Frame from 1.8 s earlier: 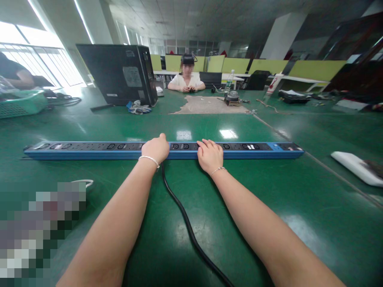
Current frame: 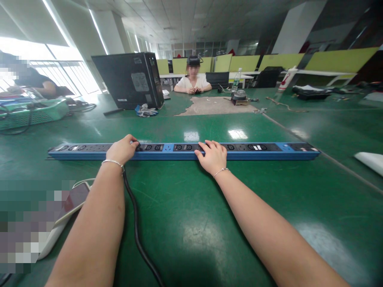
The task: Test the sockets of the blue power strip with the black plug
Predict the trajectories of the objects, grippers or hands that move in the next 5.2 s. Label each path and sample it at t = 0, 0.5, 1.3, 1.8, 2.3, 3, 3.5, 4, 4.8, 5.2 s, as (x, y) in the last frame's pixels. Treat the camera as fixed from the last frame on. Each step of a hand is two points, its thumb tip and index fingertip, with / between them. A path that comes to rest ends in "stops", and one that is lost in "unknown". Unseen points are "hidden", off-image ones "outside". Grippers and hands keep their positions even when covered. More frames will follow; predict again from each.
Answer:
black plug with power cord: (136, 146) (137, 147) (147, 125) (161, 145) (163, 143) (166, 146) (167, 147) (178, 136) (198, 144) (202, 145)
left hand: (138, 143)/(136, 144) (140, 144)/(138, 144) (147, 124)/(144, 122) (164, 142)/(162, 142) (166, 142)/(162, 145) (171, 144)/(167, 142) (172, 144)/(167, 143) (176, 133)/(174, 134) (200, 140)/(195, 138) (203, 143)/(198, 139)
right hand: (196, 150)/(199, 144) (196, 150)/(199, 144) (196, 155)/(198, 144) (196, 155)/(198, 144) (195, 155)/(197, 144) (196, 155)/(197, 144) (210, 163)/(203, 150) (210, 163)/(203, 150) (213, 159)/(211, 145) unknown

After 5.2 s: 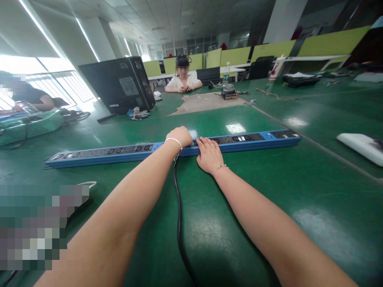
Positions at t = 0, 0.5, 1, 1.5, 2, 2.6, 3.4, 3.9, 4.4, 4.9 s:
black plug with power cord: (189, 141) (189, 144) (186, 143) (183, 144) (185, 144) (235, 132) (229, 138) (228, 136) (263, 128) (260, 135)
left hand: (189, 139)/(185, 136) (190, 141)/(184, 137) (183, 136)/(179, 143) (175, 144)/(174, 141) (178, 146)/(174, 140) stops

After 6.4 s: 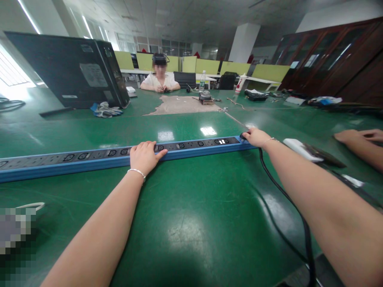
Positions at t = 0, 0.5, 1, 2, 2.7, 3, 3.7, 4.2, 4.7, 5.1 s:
black plug with power cord: (244, 136) (243, 138) (244, 127) (235, 139) (229, 131) (211, 139) (210, 142) (199, 130) (173, 141) (172, 143)
right hand: (242, 135)/(245, 137) (241, 136)/(245, 137) (243, 125)/(246, 130) (232, 136)/(237, 138) (229, 127)/(232, 132) (212, 136)/(213, 137) (209, 140)/(211, 139) (199, 126)/(200, 129) (170, 139)/(172, 139) (169, 141)/(170, 141)

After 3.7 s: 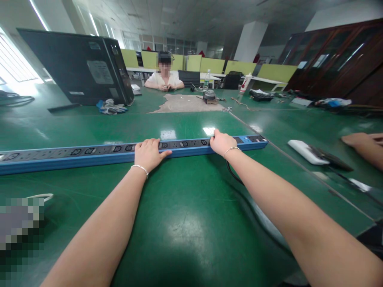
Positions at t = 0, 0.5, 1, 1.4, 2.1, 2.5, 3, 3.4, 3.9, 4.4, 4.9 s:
black plug with power cord: (214, 140) (203, 129) (176, 138) (175, 141) (175, 142) (174, 142) (172, 114) (133, 139) (138, 144) (138, 144) (127, 127)
left hand: (170, 149)/(160, 141) (171, 150)/(160, 141) (170, 150)/(160, 141) (170, 150)/(160, 141) (165, 144)/(161, 141) (179, 138)/(172, 138) (173, 115)/(166, 114) (135, 136)/(133, 136) (142, 143)/(138, 143) (143, 143)/(139, 142) (129, 127)/(123, 125)
right hand: (212, 138)/(214, 138) (203, 124)/(204, 128) (173, 136)/(175, 136) (172, 139)/(173, 139) (191, 138)/(189, 139) (181, 151)/(186, 139) (181, 150)/(186, 139) unknown

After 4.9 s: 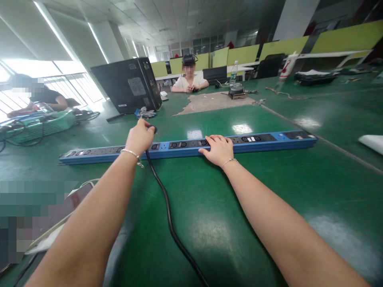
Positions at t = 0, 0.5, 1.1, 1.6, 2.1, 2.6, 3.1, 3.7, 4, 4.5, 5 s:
black plug with power cord: (153, 130) (133, 145) (136, 147) (135, 148) (159, 140) (163, 144) (163, 144) (187, 140) (191, 142) (194, 144) (190, 144)
left hand: (153, 129)/(150, 128) (135, 144)/(132, 144) (137, 146)/(135, 146) (136, 145)/(134, 145) (162, 140)/(160, 140) (165, 143)/(162, 144) (166, 144)/(163, 144) (190, 137)/(187, 137) (192, 139)/(191, 139) (195, 141)/(192, 139) (186, 144)/(186, 139)
right hand: (200, 148)/(205, 139) (200, 148)/(205, 139) (200, 148)/(205, 139) (200, 148)/(206, 139) (200, 148)/(205, 139) (200, 148)/(205, 139) (204, 151)/(206, 140) (204, 151)/(205, 140) (203, 151)/(205, 140) (204, 151)/(205, 140) (188, 145)/(191, 140)

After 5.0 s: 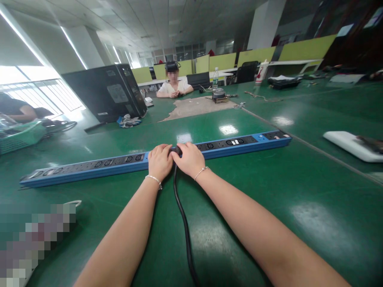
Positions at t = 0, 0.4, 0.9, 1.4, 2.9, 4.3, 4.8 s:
black plug with power cord: (176, 151) (177, 150) (224, 133) (222, 138) hidden (251, 137) (251, 136)
left hand: (172, 151)/(172, 146) (175, 157)/(175, 148) (180, 157)/(174, 148) stops
right hand: (173, 152)/(177, 147) (177, 151)/(177, 143) (225, 136)/(221, 130) (223, 140)/(220, 134) unknown

